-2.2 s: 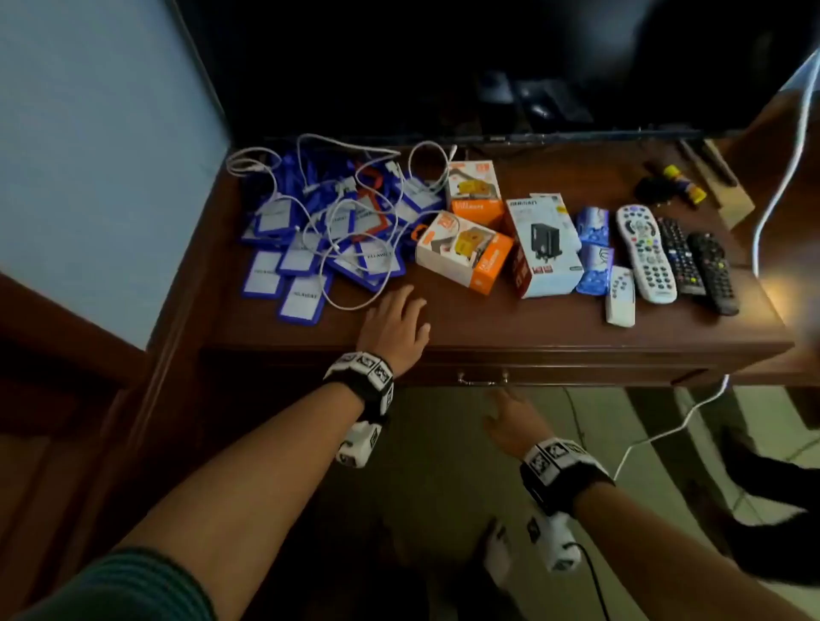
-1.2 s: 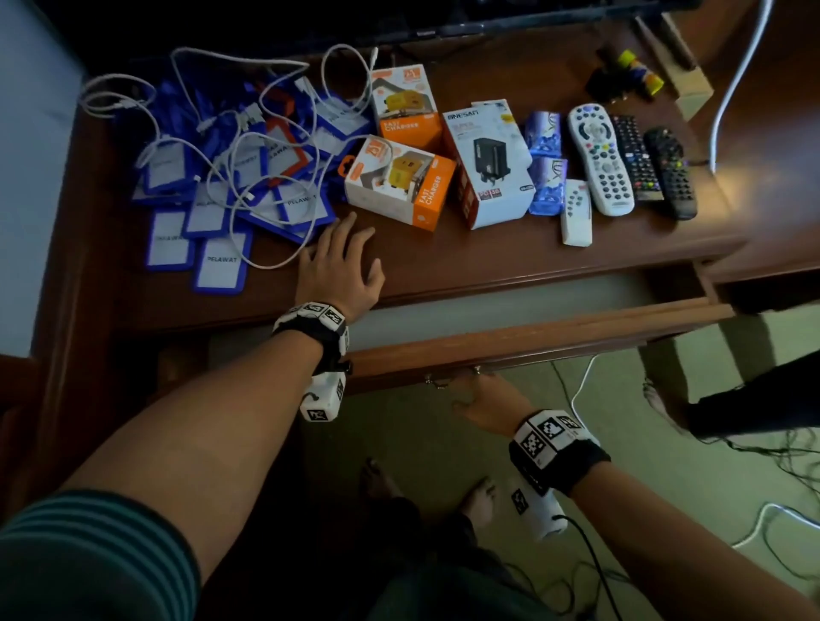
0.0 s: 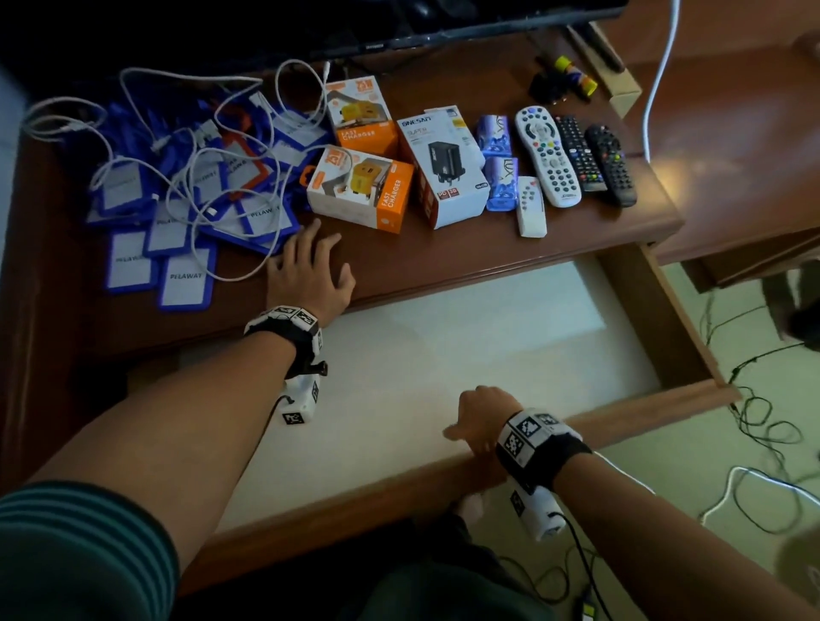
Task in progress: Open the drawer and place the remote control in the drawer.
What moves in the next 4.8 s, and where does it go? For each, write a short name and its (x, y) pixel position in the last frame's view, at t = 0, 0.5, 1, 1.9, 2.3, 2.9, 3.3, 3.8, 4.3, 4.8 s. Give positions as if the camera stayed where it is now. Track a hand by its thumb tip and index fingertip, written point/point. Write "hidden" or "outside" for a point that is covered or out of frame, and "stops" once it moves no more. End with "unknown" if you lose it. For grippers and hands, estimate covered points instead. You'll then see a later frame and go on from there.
wooden drawer: (410, 391) (423, 405) stops
rectangular black remote: (582, 154) (582, 154) (582, 154) (628, 170) (647, 203) (625, 311) (623, 348) (648, 353) (685, 359) (703, 352)
rounded black remote: (611, 164) (611, 164) (611, 164) (657, 176) (672, 202) (658, 314) (644, 329) (650, 317) (699, 375) (708, 369)
left hand: (344, 273)/(332, 240) (347, 278)/(338, 256) (560, 208)/(569, 203) (632, 215)/(623, 203) (634, 257)/(625, 215) (611, 339)/(583, 332) (613, 367)/(586, 366) (601, 362)/(570, 354) (614, 373)/(583, 324) (614, 379)/(587, 330)
right hand: (448, 431)/(474, 435) (476, 428)/(489, 448) (625, 236)/(627, 238) (646, 221)/(662, 215) (650, 250)/(676, 225) (627, 328)/(631, 330) (616, 349)/(622, 356) (621, 336)/(609, 317) (630, 350)/(611, 333) (635, 356)/(614, 331)

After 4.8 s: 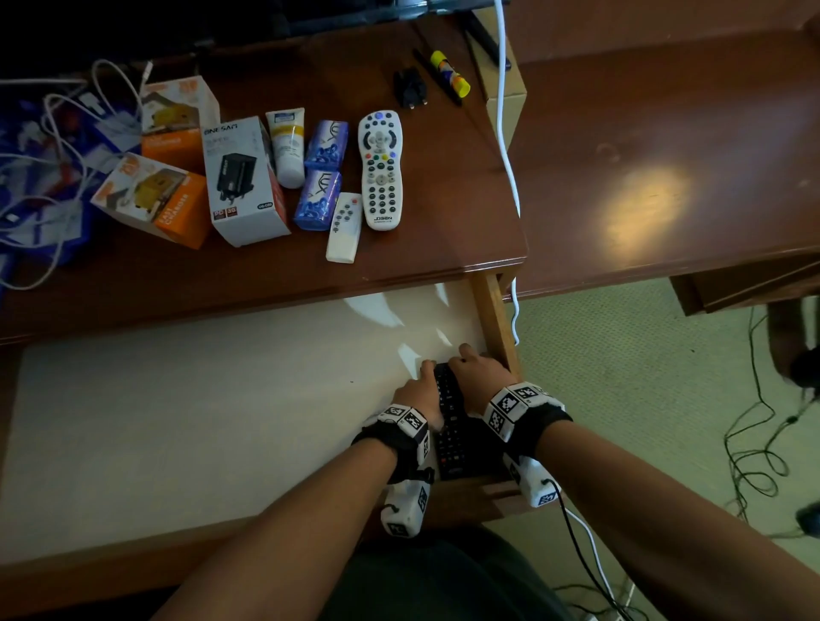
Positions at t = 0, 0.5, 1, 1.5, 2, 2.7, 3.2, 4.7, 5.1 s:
rectangular black remote: (451, 420) (445, 411) (435, 402) (410, 406) stops
rounded black remote: (483, 435) (478, 435) (445, 397) stops
large white remote: (381, 170) (381, 170) (381, 170) (381, 170) (384, 173) (426, 281) (425, 387) (415, 420) (415, 418)
small white remote: (345, 228) (345, 228) (345, 228) (345, 228) (347, 217) (356, 316) (366, 389) (364, 410) (380, 425)
left hand: (439, 422)/(431, 363) (461, 419)/(442, 369) (452, 422)/(446, 362) (442, 399)/(433, 344) (371, 277)/(358, 232) (374, 338)/(338, 297) (380, 404)/(361, 387) (375, 413)/(358, 399) (385, 420)/(375, 391)
right hand: (464, 401)/(454, 369) (457, 397)/(456, 371) (445, 271)/(437, 283) (423, 247)/(419, 243) (379, 241)/(376, 198) (400, 330)/(436, 271) (392, 384)/(426, 367) (388, 415)/(405, 347) (398, 408)/(409, 350)

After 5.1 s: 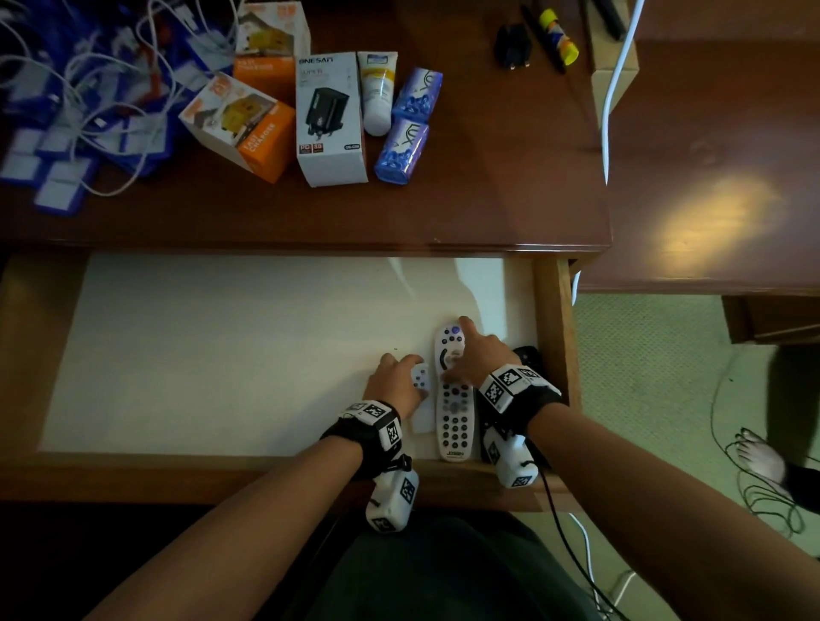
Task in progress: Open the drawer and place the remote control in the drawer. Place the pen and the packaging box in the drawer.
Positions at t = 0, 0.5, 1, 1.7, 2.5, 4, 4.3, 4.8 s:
rounded black remote: (529, 362) (529, 362) (529, 362) (529, 362) (522, 425) hidden hidden hidden
small white remote: (420, 391) (426, 411) (431, 415) (427, 422) (425, 429) stops
black plug adapter: (512, 46) (512, 46) (512, 46) (512, 46) (512, 46) (521, 44) (517, 44) (511, 98)
black pen and yellow glue stick: (553, 38) (553, 38) (553, 38) (553, 38) (553, 38) (551, 16) (545, 24) (532, 65)
left hand: (426, 387)/(419, 356) (426, 400)/(428, 372) (441, 407)/(435, 377) (426, 409)/(423, 377) (459, 410)/(461, 332) (521, 71)/(524, 26) (524, 69)/(536, 25) (521, 113)/(522, 95)
right hand: (442, 377)/(461, 323) (461, 371)/(464, 325) (465, 363)/(472, 323) (460, 363)/(456, 319) (503, 388)/(484, 347) (540, 46)/(552, 8) (543, 49)/(546, 13) (544, 81)/(541, 77)

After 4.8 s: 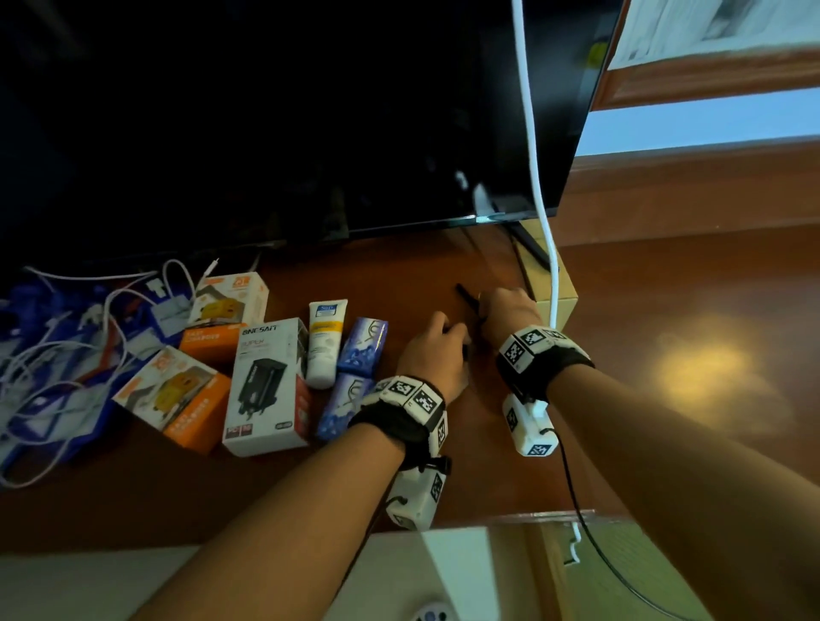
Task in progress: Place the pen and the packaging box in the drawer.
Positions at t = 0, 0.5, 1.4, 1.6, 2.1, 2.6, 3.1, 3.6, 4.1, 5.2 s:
black plug adapter: (456, 339) (434, 481) (418, 561) (434, 549) (435, 548) (463, 544) (496, 540) (495, 544) (483, 544) (483, 544)
black pen and yellow glue stick: (474, 302) (489, 458) (473, 554) (474, 545) (477, 534) (509, 570) stops
blue Lux soap bar: (342, 407) (342, 407) (342, 407) (342, 407) (342, 407) (342, 407) (342, 407) (342, 407) (342, 407) (350, 422)
left hand: (465, 361)/(464, 341) (440, 514)/(447, 490) (432, 590)/(419, 543) (445, 575)/(433, 528) (439, 585)/(434, 524) (464, 573)/(463, 519) (501, 570)/(494, 509) (502, 590)/(485, 520) outside/(349, 618) (359, 476)/(346, 443)
right hand: (487, 318)/(485, 312) (508, 501)/(495, 475) (479, 596)/(482, 573) (482, 589)/(496, 538) (472, 601)/(467, 566) (541, 602)/(546, 590) (558, 601)/(556, 597) (558, 605)/(555, 599) outside/(470, 590) (381, 379)/(346, 343)

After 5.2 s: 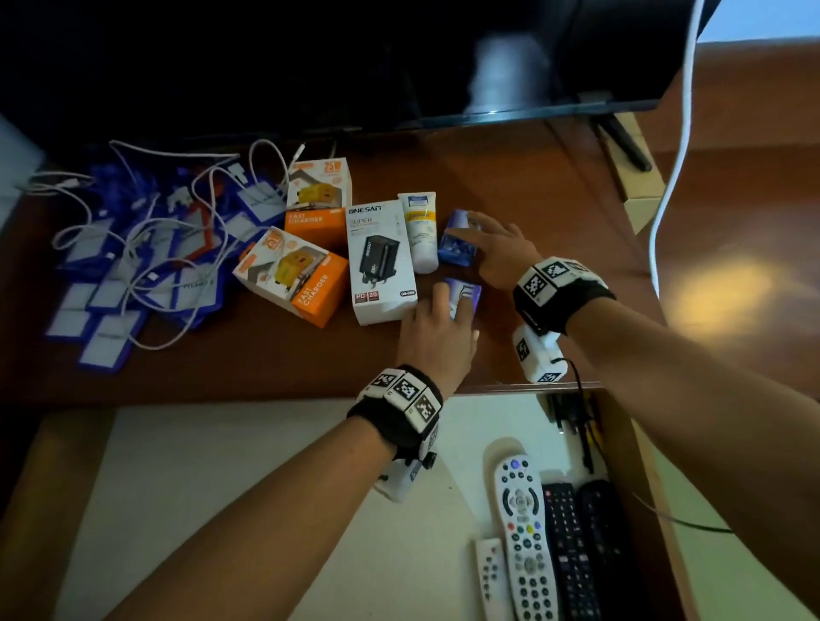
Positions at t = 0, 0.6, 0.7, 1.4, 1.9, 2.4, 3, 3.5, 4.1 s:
blue Lux soap bar: (460, 301) (441, 396) (439, 421) (430, 541) (452, 574) (470, 579) (474, 565) stops
blue Lux soap bar: (460, 238) (494, 350) (498, 379) (457, 503) (447, 525) (451, 538) (448, 552) (445, 563) (445, 563)
left hand: (470, 346)/(457, 319) (438, 442)/(428, 391) (438, 469)/(425, 408) (431, 579)/(411, 516) (450, 595)/(438, 559) (464, 598)/(457, 578) (460, 610)/(454, 604) (400, 415)/(401, 401) (400, 300)/(402, 257)
right hand: (483, 265)/(447, 230) (493, 370)/(515, 337) (494, 398)/(516, 363) (437, 481)/(464, 465) (457, 504)/(457, 487) (455, 524)/(442, 491) (458, 536)/(453, 495) (458, 407)/(450, 416) (420, 278)/(407, 235)

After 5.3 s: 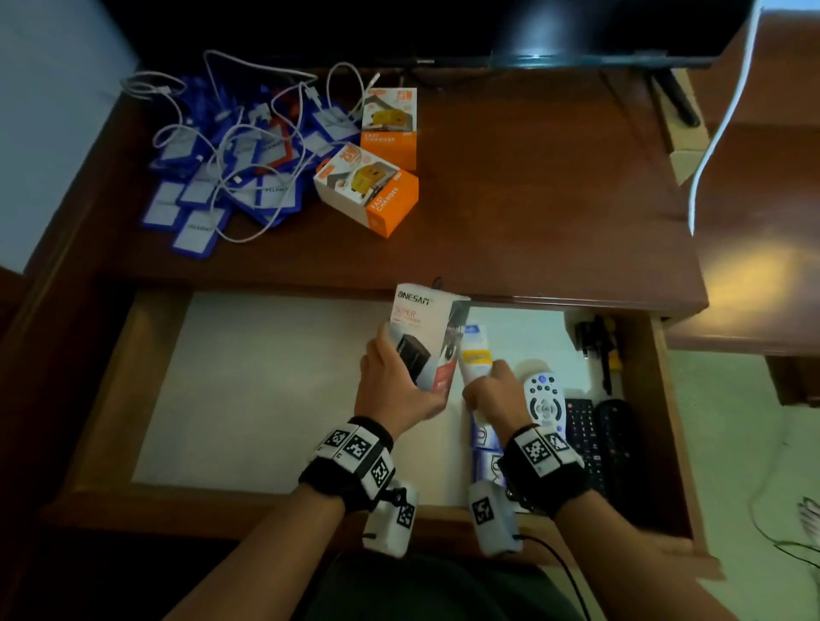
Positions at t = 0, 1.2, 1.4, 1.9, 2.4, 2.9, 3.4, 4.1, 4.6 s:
white Onesan charger box: (425, 339) (388, 405) (390, 409) (415, 447) stops
white and yellow tube: (475, 359) (433, 428) (447, 431) (456, 459) stops
orange and white charger box: (366, 188) (366, 188) (366, 188) (366, 188) (366, 188) (366, 188) (357, 183) (334, 213) (323, 242)
orange and white charger box: (389, 126) (389, 126) (389, 126) (389, 126) (389, 126) (389, 126) (389, 126) (426, 199) (425, 242)
left hand: (449, 386)/(388, 323) (411, 449)/(359, 367) (411, 421)/(361, 368) (438, 461)/(397, 374) (436, 467)/(414, 382) (403, 320)/(389, 294) (380, 228)/(385, 185) (373, 237)/(337, 206) (352, 293)/(326, 239)
right hand: (462, 400)/(475, 381) (422, 430)/(423, 372) (437, 440)/(433, 386) (457, 432)/(462, 385) (467, 426)/(475, 395) (437, 319)/(440, 324) (391, 168)/(400, 159) (404, 216)/(433, 195) (389, 270)/(445, 208)

